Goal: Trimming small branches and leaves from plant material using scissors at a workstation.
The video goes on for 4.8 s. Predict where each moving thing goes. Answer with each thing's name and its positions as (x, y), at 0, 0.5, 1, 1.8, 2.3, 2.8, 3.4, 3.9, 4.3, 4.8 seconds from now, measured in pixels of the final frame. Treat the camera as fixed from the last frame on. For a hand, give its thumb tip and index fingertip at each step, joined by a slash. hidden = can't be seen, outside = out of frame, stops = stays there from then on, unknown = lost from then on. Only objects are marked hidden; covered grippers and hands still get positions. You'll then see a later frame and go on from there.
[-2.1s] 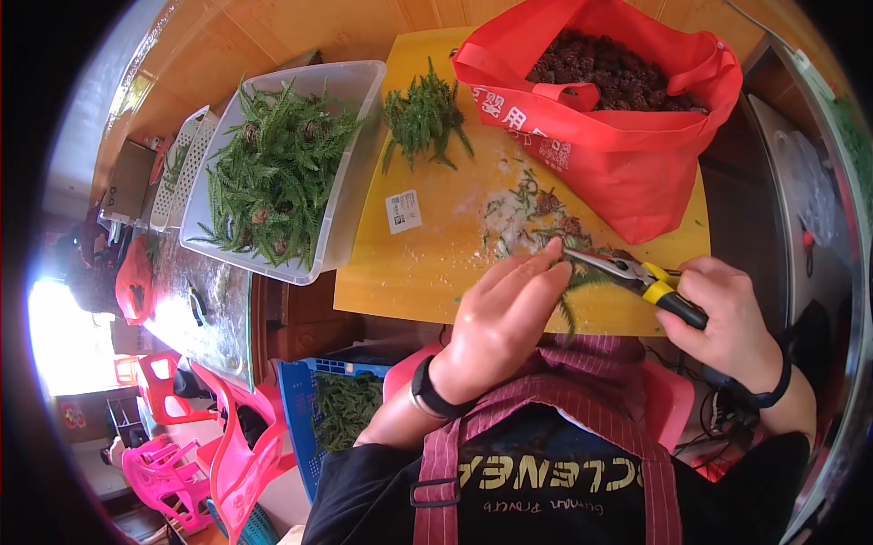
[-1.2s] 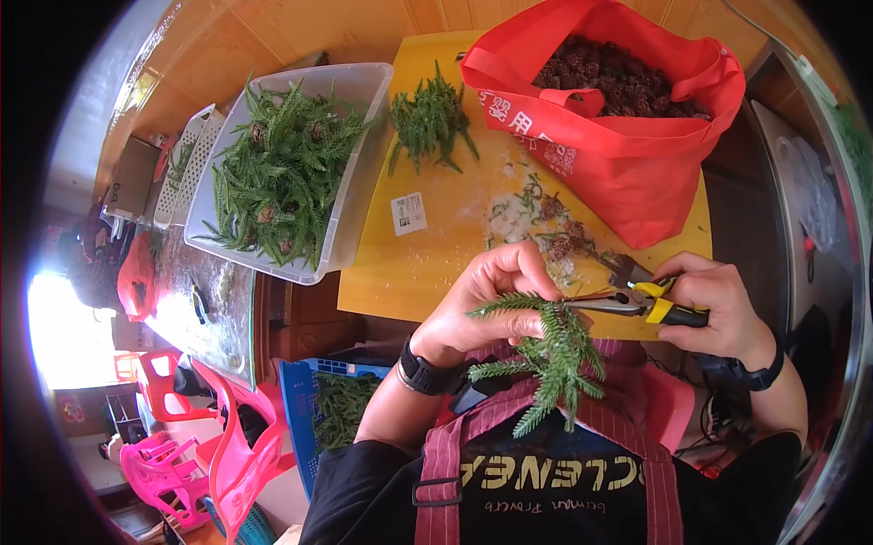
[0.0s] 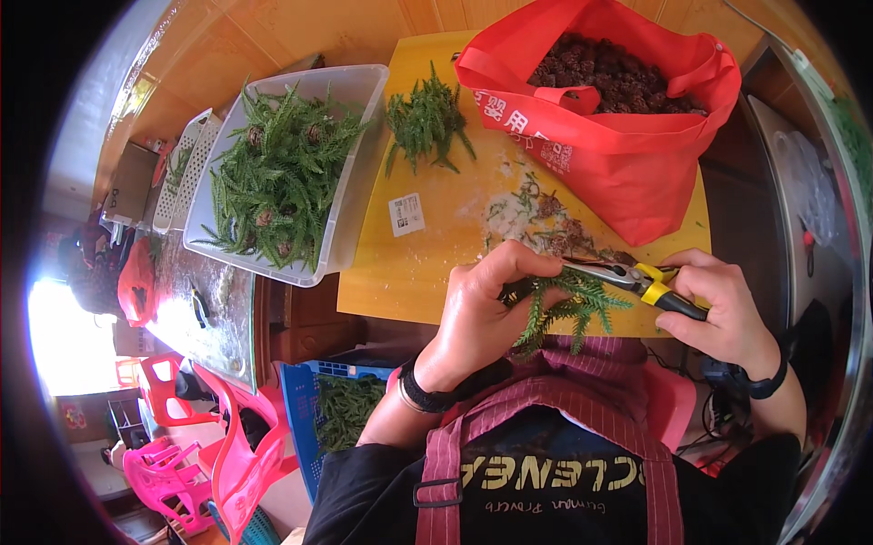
yellow and black needle-nose pliers: (640, 281) (632, 264) (627, 247) (607, 240) stops
green fir sprig with pine cone: (562, 296) (557, 266) (559, 315) (590, 298) (577, 349) (576, 344) (578, 345) (586, 333) (585, 329) (573, 350)
left hand: (557, 292)/(549, 269) (538, 265)/(538, 251) (554, 310)/(542, 281) (563, 299)/(582, 283) (578, 343)/(573, 316) (576, 334)/(566, 311) (577, 334)/(576, 307) (572, 324)/(585, 304) (571, 317)/(582, 297) (574, 343)/(574, 312)
right hand: (667, 327)/(689, 308) (660, 305)/(681, 299) (647, 269)/(661, 259) (614, 280)/(628, 271) (618, 312)/(612, 297) (624, 304)/(617, 277) (624, 298)/(626, 273) (628, 305)/(629, 278) (631, 302)/(639, 285) (629, 316)/(635, 295)

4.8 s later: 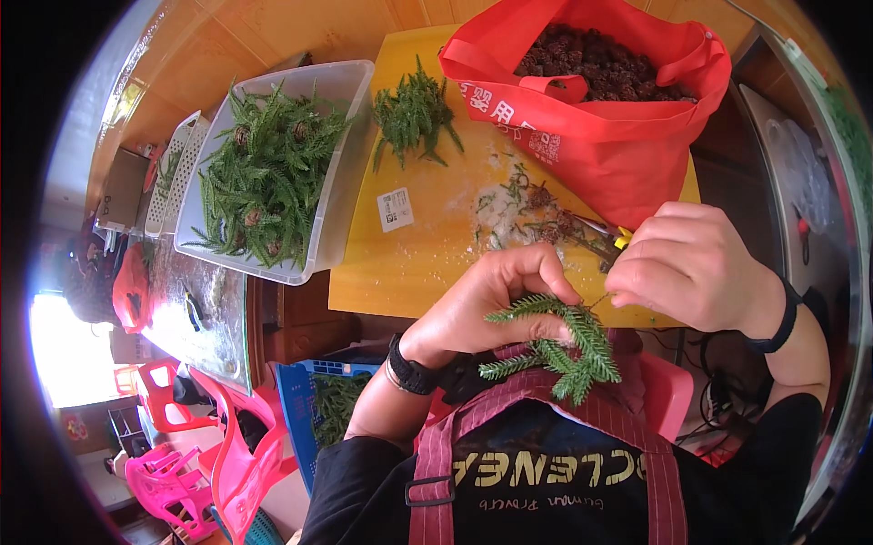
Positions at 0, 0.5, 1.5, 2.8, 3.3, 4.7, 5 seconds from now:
yellow and black needle-nose pliers: (615, 236) (615, 236) (615, 236) (618, 238) (623, 253) (600, 255) (599, 256)
green fir sprig with pine cone: (565, 341) (565, 338) (567, 343) (572, 311) (563, 306) stops
left hand: (566, 333)/(565, 302) (567, 327)/(564, 298) (572, 335)/(567, 303) (567, 299)/(552, 272) (548, 288)/(532, 259) (556, 295)/(545, 266) (557, 297)/(546, 267)
right hand: (621, 304)/(627, 283) (620, 291)/(625, 272) (622, 296)/(629, 278) (637, 268)/(644, 246) (665, 296)/(640, 298) (632, 295)/(622, 301) (633, 298)/(620, 301)

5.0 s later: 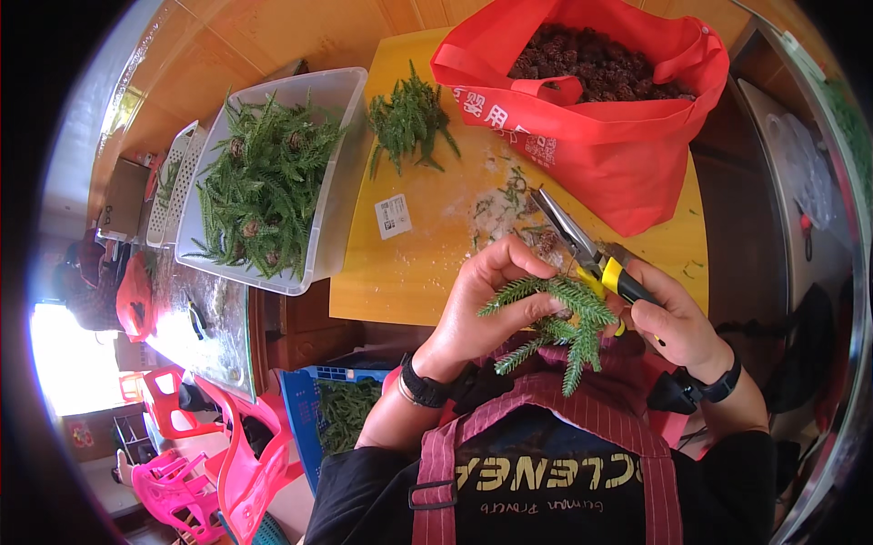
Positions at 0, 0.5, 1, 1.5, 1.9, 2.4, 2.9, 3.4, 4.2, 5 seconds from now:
yellow and black needle-nose pliers: (596, 263) (598, 268) (624, 252) (629, 279) (633, 278) (635, 284) (640, 289) (642, 301) (648, 357) (634, 300)
green fir sprig with pine cone: (559, 313) (558, 318) (547, 309) (545, 302) (543, 302) (543, 305) (542, 312) (536, 307) (540, 346) (528, 329)
left hand: (555, 305)/(543, 276) (554, 307)/(542, 278) (532, 300)/(523, 280) (532, 297)/(525, 274) (538, 298)/(526, 277) (528, 302)/(524, 279) (538, 311)/(530, 284) (539, 301)/(523, 293) (553, 347)/(539, 341) (538, 323)/(514, 313)
right hand: (632, 305)/(619, 308) (621, 318)/(631, 315) (652, 305)/(666, 292) (662, 328)/(676, 311) (665, 325)/(684, 308) (664, 331)/(682, 310) (671, 332)/(692, 315) (676, 349)/(696, 320) (704, 344)/(682, 372) (664, 347)/(679, 320)

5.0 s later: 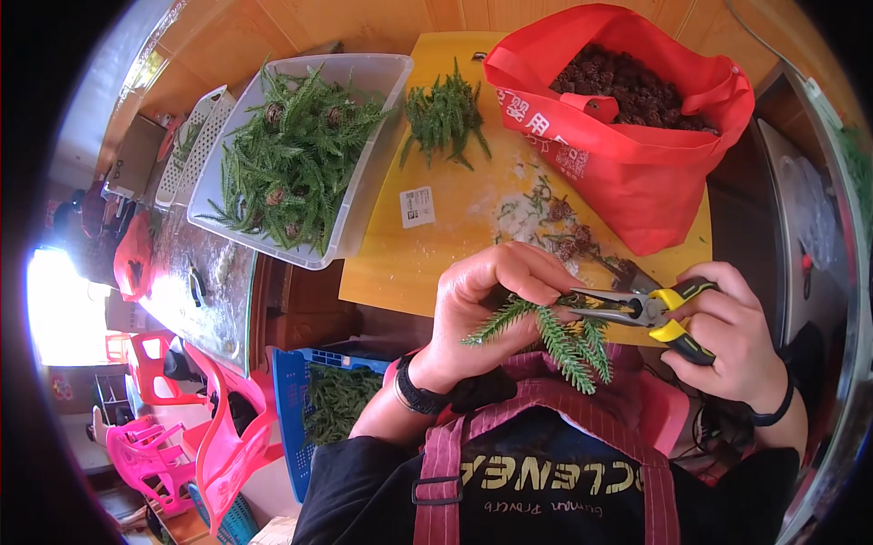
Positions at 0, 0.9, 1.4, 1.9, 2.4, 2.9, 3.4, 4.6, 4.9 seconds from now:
yellow and black needle-nose pliers: (649, 311) (649, 318) (639, 309) (642, 311) (645, 306) (646, 307) (648, 306) (638, 300) (645, 290)
green fir sprig with pine cone: (557, 324) (556, 327) (556, 321) (559, 321) (562, 322) (564, 310) (562, 307) (564, 288) (569, 283)
left hand: (565, 320)/(547, 307) (563, 320)/(549, 310) (565, 313)/(553, 303) (566, 310)/(556, 306) (570, 311)/(558, 304) (569, 316)/(556, 273) (523, 227)/(595, 223) (561, 283)/(563, 229) (560, 275)/(566, 249)
right hand: (671, 358)/(688, 333) (679, 361)/(696, 341) (667, 352)/(682, 333) (669, 354)/(686, 335) (678, 337)/(690, 319) (680, 335)/(698, 325) (686, 321)/(702, 312) (668, 336)/(684, 323) (679, 328)/(691, 317)

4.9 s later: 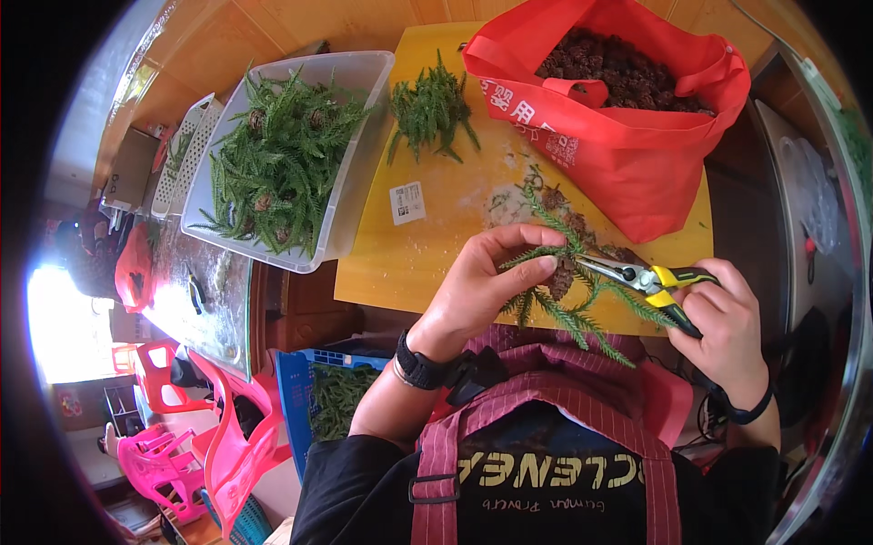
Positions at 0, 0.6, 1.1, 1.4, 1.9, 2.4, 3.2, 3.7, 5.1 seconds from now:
yellow and black needle-nose pliers: (642, 279) (635, 286) (622, 277) (620, 277) (617, 283) (608, 276) (586, 265) (640, 194) (619, 211)
green fir sprig with pine cone: (562, 275) (558, 268) (557, 256) (560, 260) (560, 261) (565, 264) (557, 267) (582, 302) (565, 299)
left hand: (551, 267)/(558, 240) (549, 248)/(554, 240) (545, 244)/(547, 232) (548, 248)/(552, 236) (543, 249)/(543, 229) (550, 258)/(518, 222) (551, 260)/(518, 194) (572, 280)/(562, 212) (560, 265)/(563, 263)
right hand: (679, 318)/(691, 307) (667, 325)/(681, 313) (649, 321)/(667, 312) (645, 325)/(662, 319) (640, 335)/(655, 326) (620, 325)/(639, 318) (608, 321)/(626, 299) (630, 271)/(635, 235) (604, 286)/(609, 272)

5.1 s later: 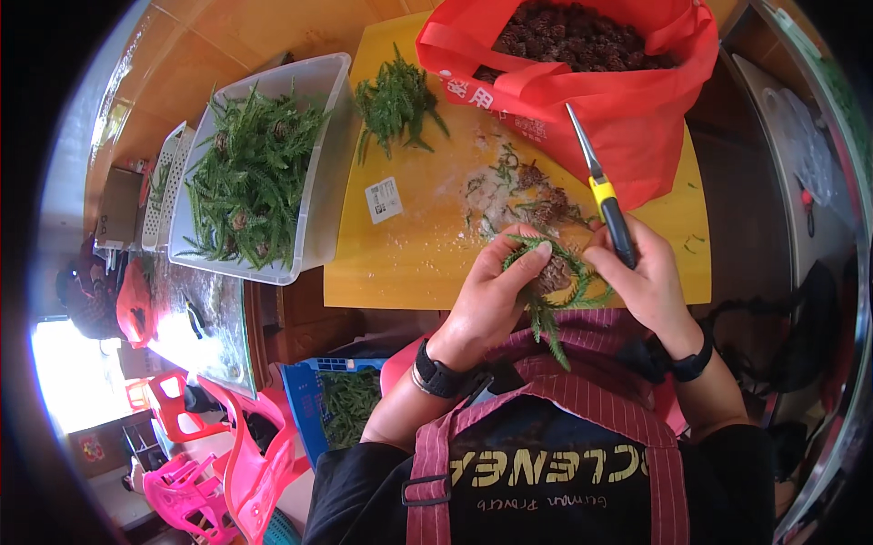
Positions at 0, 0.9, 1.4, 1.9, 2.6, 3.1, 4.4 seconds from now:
yellow and black needle-nose pliers: (599, 180) (604, 271) (607, 276) (606, 277) (612, 277) (612, 283) (609, 184)
left hand: (541, 243)/(544, 241) (534, 281)/(555, 238) (536, 275)/(572, 235) (542, 272)/(575, 224) (531, 252)/(574, 226) (554, 271)/(579, 232) (542, 277)/(568, 217)
right hand: (592, 260)/(596, 245) (638, 304)/(651, 285) (657, 295)/(663, 270) (666, 288)/(660, 259) (668, 299)/(677, 273) (672, 288)/(680, 278) (615, 271)/(632, 263)

